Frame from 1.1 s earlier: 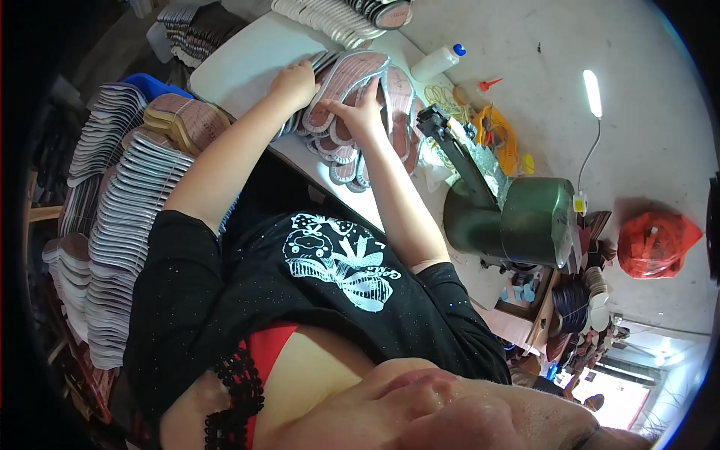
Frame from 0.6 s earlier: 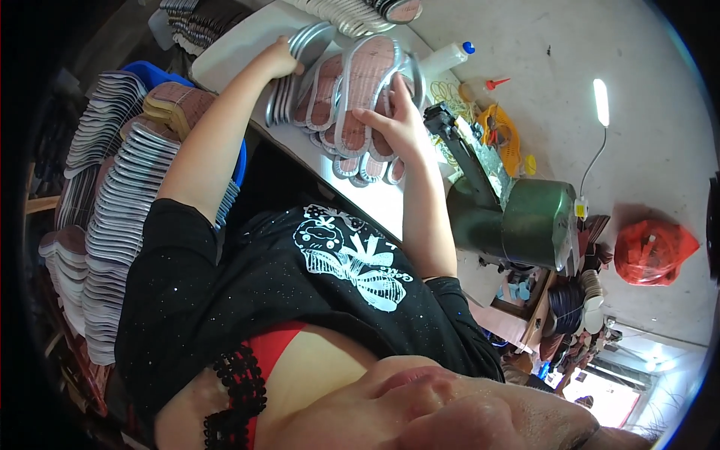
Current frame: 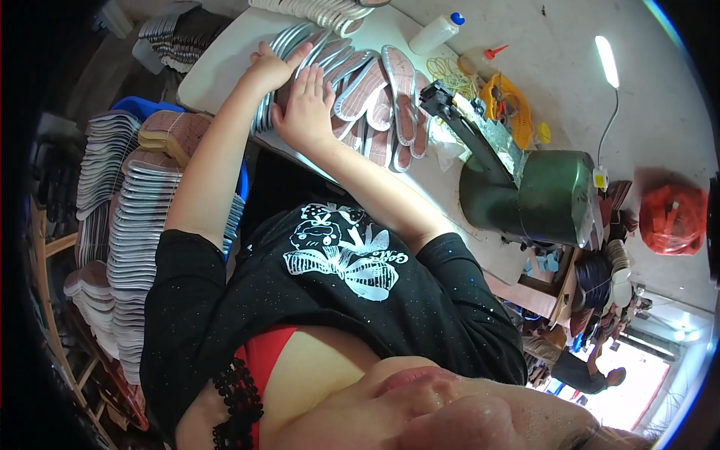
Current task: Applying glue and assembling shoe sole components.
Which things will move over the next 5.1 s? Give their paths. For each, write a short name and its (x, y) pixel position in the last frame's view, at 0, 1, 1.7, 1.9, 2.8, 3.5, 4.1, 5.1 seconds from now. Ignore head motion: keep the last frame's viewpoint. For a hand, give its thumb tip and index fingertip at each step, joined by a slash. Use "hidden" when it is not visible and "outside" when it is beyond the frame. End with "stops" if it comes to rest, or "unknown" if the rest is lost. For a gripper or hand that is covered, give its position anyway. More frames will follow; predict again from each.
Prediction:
stack of silver-edged pink insoles: (326, 84) (329, 96) (329, 102) (333, 100) (338, 88) (322, 79) (317, 81) (322, 100)
left hand: (310, 49)/(260, 47) (314, 84)/(286, 33) (316, 84)/(292, 40) unknown
right hand: (280, 106)/(310, 70) (346, 122)/(376, 81) (354, 107)/(399, 79) (351, 117)/(384, 81) (341, 116)/(389, 98) (338, 75)/(361, 73) (318, 85)/(382, 59) (370, 101)/(365, 97)

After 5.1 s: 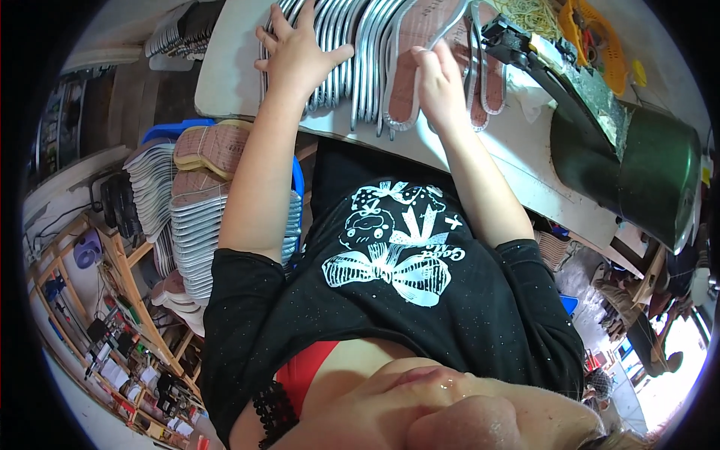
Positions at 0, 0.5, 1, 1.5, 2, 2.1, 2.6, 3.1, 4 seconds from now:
stack of silver-edged pink insoles: (354, 62) (353, 68) (325, 69) (327, 66) (366, 57) (334, 55) (344, 69) (305, 47) (353, 77)
left hand: (345, 56)/(301, 7) (344, 46)/(301, 1) (400, 63)/(407, 41) (405, 63)/(411, 39) outside (271, 4)/(237, 11) (301, 41)/(292, 36) (246, 72)/(235, 53) (370, 149)/(351, 170)
right hand: (417, 51)/(409, 45) (412, 69)/(426, 45) (452, 101)/(481, 73) (433, 102)/(471, 80) (406, 58)/(443, 37) (376, 54)/(427, 27) (380, 74)/(403, 46) (337, 87)/(372, 14) (305, 20)/(344, 7)

